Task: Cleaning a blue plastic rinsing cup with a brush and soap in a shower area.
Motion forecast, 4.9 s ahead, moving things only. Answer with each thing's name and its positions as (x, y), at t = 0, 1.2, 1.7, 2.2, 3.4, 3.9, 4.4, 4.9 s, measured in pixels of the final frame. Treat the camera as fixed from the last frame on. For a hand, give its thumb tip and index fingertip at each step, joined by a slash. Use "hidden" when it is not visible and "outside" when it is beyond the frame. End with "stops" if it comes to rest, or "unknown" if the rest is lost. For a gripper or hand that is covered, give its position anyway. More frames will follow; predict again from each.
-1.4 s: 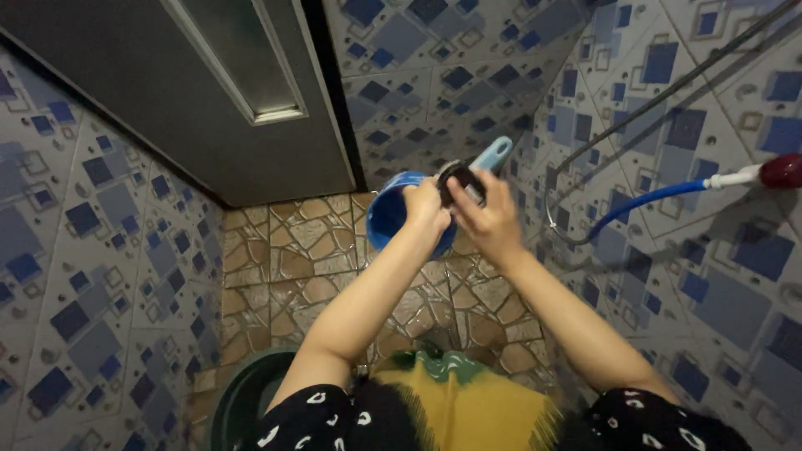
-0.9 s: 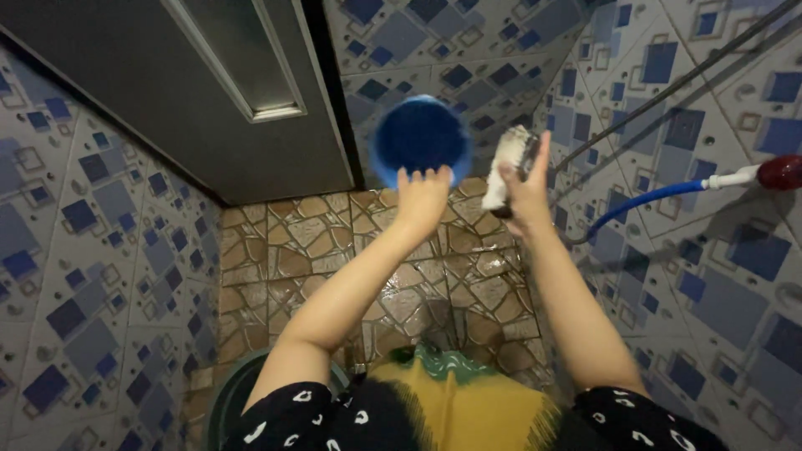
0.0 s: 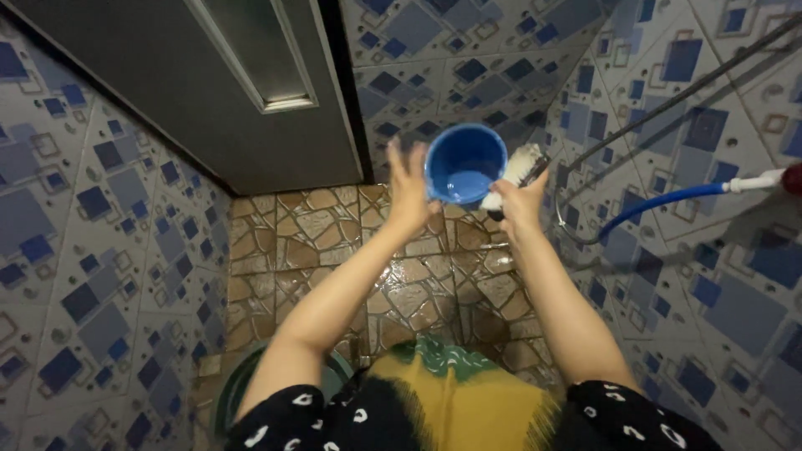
blue plastic rinsing cup with handle: (465, 165) (486, 151) (480, 158) (488, 162) (466, 173) (445, 174) (446, 182) (454, 189)
black scrub brush with white bristles: (516, 179) (484, 195) (483, 211) (491, 194) (454, 196) (570, 145) (526, 165) (454, 182)
left hand: (446, 206)/(433, 177) (460, 226)/(453, 219) (461, 232)/(449, 231) (469, 235)/(456, 238) (436, 189)/(441, 184) (438, 210)/(451, 199) (441, 217)/(461, 204) (441, 218)/(436, 199)
right hand: (493, 184)/(531, 157) (483, 197)/(487, 183) (487, 191)/(490, 193) (480, 193)/(483, 188) (453, 229)/(447, 196) (604, 145)/(585, 133) (569, 156)/(549, 140) (461, 204)/(449, 184)

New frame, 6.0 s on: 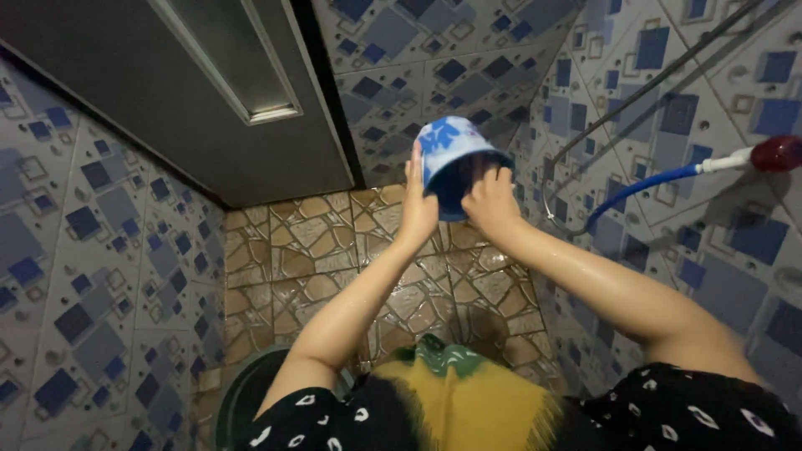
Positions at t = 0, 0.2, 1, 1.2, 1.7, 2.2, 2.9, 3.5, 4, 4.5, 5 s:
blue plastic rinsing cup with handle: (461, 163) (463, 173) (459, 156) (467, 151) (446, 165) (439, 176) (465, 175) (432, 180) (451, 217) (459, 225) (446, 215)
black scrub brush with white bristles: (474, 174) (454, 193) (463, 186) (459, 198) (481, 180) (513, 140) (510, 199) (501, 199) (529, 189) (527, 156) (501, 164)
left hand: (429, 200)/(416, 144) (435, 205)/(424, 152) (448, 199)/(415, 155) (456, 199)/(432, 148) (428, 204)/(403, 159) (426, 208)/(432, 199) (427, 201)/(431, 172) (369, 162)/(386, 174) (372, 168)/(378, 187) (374, 161)/(380, 184) (358, 168)/(366, 190)
right hand: (470, 203)/(475, 194) (453, 204)/(461, 203) (482, 155)/(462, 152) (461, 171)/(452, 155) (490, 166)/(477, 162) (525, 132)/(508, 122) (495, 189)/(505, 174) (512, 196)/(508, 186) (545, 215)/(546, 167) (559, 108)/(511, 119) (516, 144)/(482, 127)

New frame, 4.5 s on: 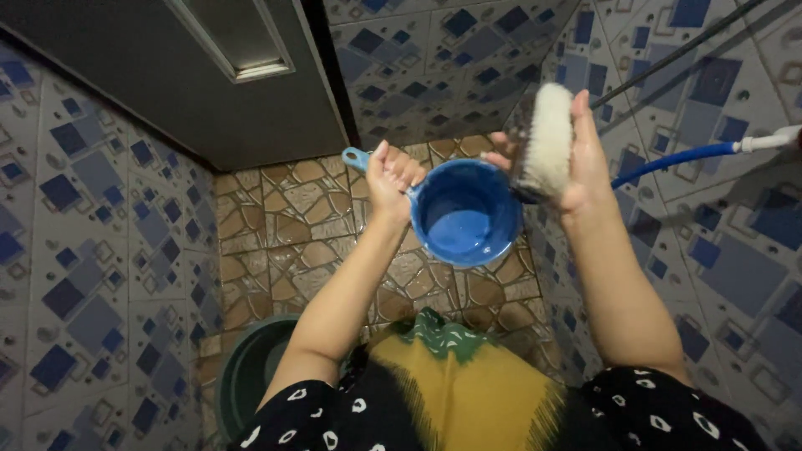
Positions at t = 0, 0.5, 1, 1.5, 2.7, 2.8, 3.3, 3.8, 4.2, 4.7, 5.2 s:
blue plastic rinsing cup with handle: (466, 213) (453, 201) (462, 199) (468, 196) (471, 190) (469, 186) (463, 197) (469, 198) (484, 205) (503, 217) (499, 217)
black scrub brush with white bristles: (543, 144) (515, 152) (453, 187) (462, 177) (457, 173) (455, 178) (443, 213) (441, 210) (474, 223) (496, 232) (493, 230)
red tap knob: outside outside outside outside outside outside outside outside outside (701, 150) (695, 151)
left hand: (381, 142)/(386, 167) (364, 149)/(371, 172) (374, 148)/(381, 168) (374, 141)/(380, 164) (369, 134)/(374, 158) (362, 129)/(368, 153) (369, 136)/(371, 159) (373, 148)/(380, 168) (403, 150)/(409, 165) (425, 165)/(429, 181) (421, 164)/(426, 179)
right hand: (581, 94)/(528, 104) (533, 132)/(497, 112) (444, 211)/(447, 181) (449, 207)/(450, 190) (442, 197)/(445, 193) (442, 204)/(445, 197) (438, 225)/(434, 212) (436, 190)/(443, 188) (611, 130)/(628, 125) (666, 157)/(676, 158) (665, 165)/(663, 163)

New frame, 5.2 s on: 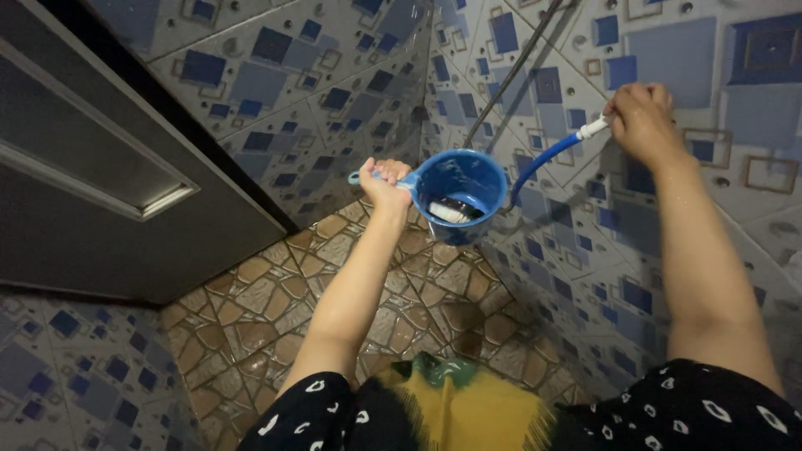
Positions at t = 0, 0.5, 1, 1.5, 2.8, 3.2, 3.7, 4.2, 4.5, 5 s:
blue plastic rinsing cup with handle: (459, 195) (427, 175) (421, 155) (429, 158) (423, 227) (420, 211) (426, 222) (444, 183) (386, 200) (378, 198)
black scrub brush with white bristles: (455, 210) (428, 180) (411, 159) (384, 131) (384, 125) (389, 122) (387, 108) (370, 125) (389, 122) (401, 104)
red tap knob: (635, 110) (728, 122) stops
left hand: (368, 156)/(377, 170) (334, 145)/(346, 158) (323, 123)/(336, 134) (324, 115)/(343, 92) (374, 116)/(401, 107) (349, 107)/(392, 95) (384, 112)/(413, 109) (354, 104)/(374, 94) (328, 116)/(362, 99) (390, 158)/(399, 143)
right hand: (612, 114)/(609, 113) (516, 120)/(511, 113) (408, 142)/(406, 130) (387, 145)/(382, 109) (389, 134)/(386, 100) (392, 120)/(397, 87) (388, 112)/(389, 76) (370, 149)/(359, 116) (371, 150)/(395, 85) (389, 135)/(415, 69)

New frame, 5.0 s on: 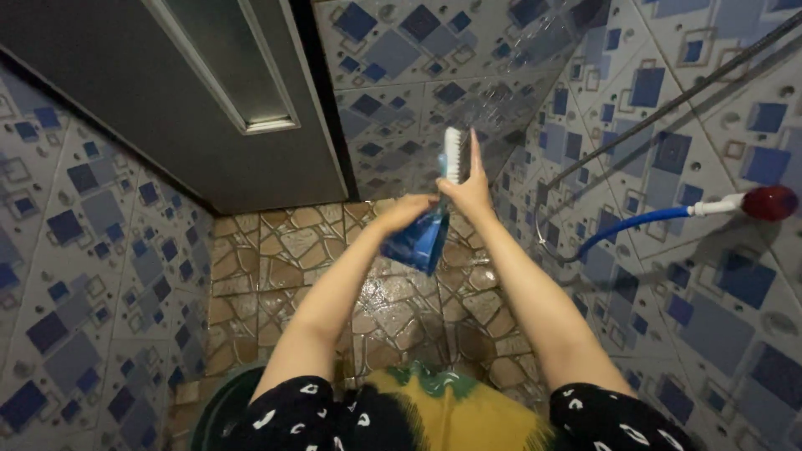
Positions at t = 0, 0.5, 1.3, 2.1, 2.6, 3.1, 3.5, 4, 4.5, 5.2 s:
blue plastic rinsing cup with handle: (416, 237) (421, 256) (421, 238) (438, 187) (440, 171) (428, 163) (440, 167) (449, 174) (426, 203) (408, 206)
black scrub brush with white bristles: (457, 155) (456, 151) (432, 172) (456, 165) (474, 149) (482, 171) (484, 184) (494, 204) (454, 186) (460, 178)
left hand: (433, 204)/(442, 193) (446, 217)/(449, 205) (434, 201)/(445, 206) (420, 148)/(419, 152) (407, 163)/(419, 164) (390, 173)/(410, 161) (395, 161)/(406, 162) (403, 153)/(405, 153) (411, 163)/(405, 175) (367, 172)/(372, 182)
right hand: (441, 180)/(475, 128) (440, 172)/(466, 132) (434, 186)/(431, 160) (461, 146)/(466, 132) (486, 139)/(492, 124) (504, 161)/(499, 153) (503, 176)/(499, 168) (509, 189)/(505, 185) (455, 177)/(467, 158) (476, 164)/(446, 164)

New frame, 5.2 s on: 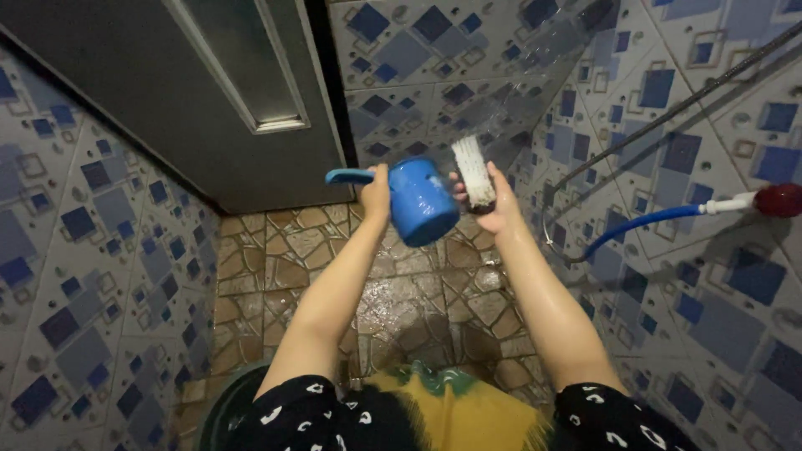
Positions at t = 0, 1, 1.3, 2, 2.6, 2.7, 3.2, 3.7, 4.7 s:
blue plastic rinsing cup with handle: (421, 200) (407, 212) (411, 212) (437, 200) (451, 217) (457, 210) (467, 195) (479, 201) (440, 184)
black scrub brush with white bristles: (474, 174) (497, 123) (506, 126) (497, 130) (495, 138) (499, 138) (496, 134) (498, 131) (479, 162)
left hand: (383, 165)/(387, 175) (369, 176)/(375, 187) (381, 173)/(380, 186) (437, 163)/(427, 139) (457, 136)/(451, 151) (460, 134)/(450, 146) (455, 136)/(452, 127) (454, 131)/(454, 135) (408, 135)/(406, 132)
right hand: (491, 161)/(461, 160) (524, 127)/(491, 111) (528, 131)/(505, 115) (529, 133)/(503, 112) (519, 142)/(513, 130) (520, 142)/(508, 130) (524, 140)/(497, 118) (523, 138)/(518, 136) (479, 129)/(481, 131)

